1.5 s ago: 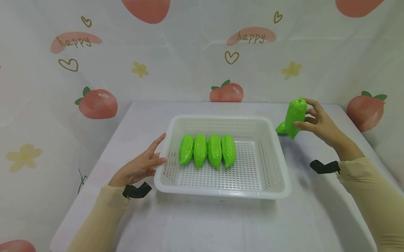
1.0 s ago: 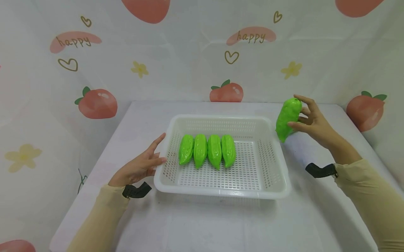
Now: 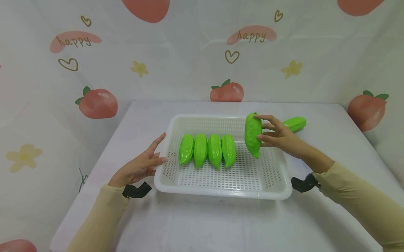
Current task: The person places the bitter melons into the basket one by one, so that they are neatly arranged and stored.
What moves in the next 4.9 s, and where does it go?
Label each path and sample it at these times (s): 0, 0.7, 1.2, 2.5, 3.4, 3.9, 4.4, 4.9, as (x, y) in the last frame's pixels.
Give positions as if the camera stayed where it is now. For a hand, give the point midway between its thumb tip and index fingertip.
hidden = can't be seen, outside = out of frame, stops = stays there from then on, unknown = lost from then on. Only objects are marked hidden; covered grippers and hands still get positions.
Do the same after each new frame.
green bitter melon: (253, 134) (244, 138) (240, 139) (242, 149) stops
right hand: (255, 128) (243, 132) (238, 137) (240, 143) stops

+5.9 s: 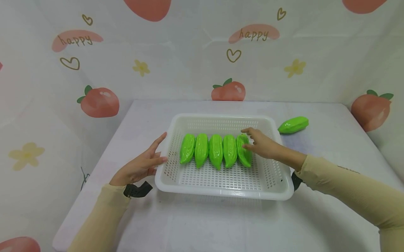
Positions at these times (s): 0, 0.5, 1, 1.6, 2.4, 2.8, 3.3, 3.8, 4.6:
right hand: (241, 138) (241, 135) (238, 138) (255, 134) (305, 105) (309, 109) (307, 117) (304, 120) (303, 117)

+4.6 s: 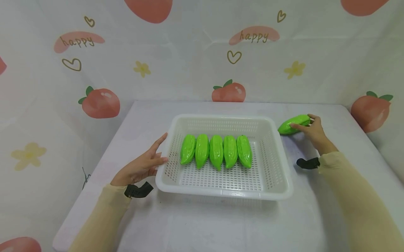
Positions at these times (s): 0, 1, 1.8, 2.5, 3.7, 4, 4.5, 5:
green bitter melon: (295, 125) (303, 111) (285, 108) (272, 122) (262, 142) (262, 145) (260, 146) (258, 147)
right hand: (303, 118) (314, 102) (296, 99) (280, 112) (263, 134) (261, 137) (260, 140) (258, 140)

